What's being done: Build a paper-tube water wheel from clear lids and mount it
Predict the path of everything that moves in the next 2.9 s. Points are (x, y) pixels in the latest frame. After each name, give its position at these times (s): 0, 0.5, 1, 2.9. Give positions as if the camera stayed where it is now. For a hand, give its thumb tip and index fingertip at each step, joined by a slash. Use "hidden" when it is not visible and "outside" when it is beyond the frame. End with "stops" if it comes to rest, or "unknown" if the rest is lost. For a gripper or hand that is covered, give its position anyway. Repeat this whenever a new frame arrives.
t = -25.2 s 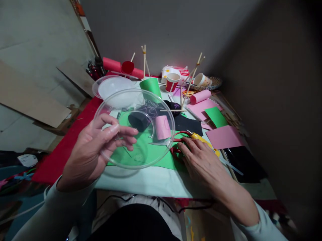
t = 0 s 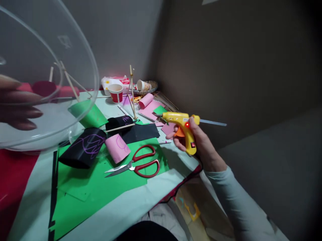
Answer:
clear round plastic lid: hidden hidden (12, 71) (61, 102)
yellow hot glue gun: (182, 125) (176, 131) (171, 126) (178, 123)
right hand: (188, 116)/(173, 131) (176, 123)/(167, 126) (169, 117)/(160, 122) (191, 115)/(165, 135)

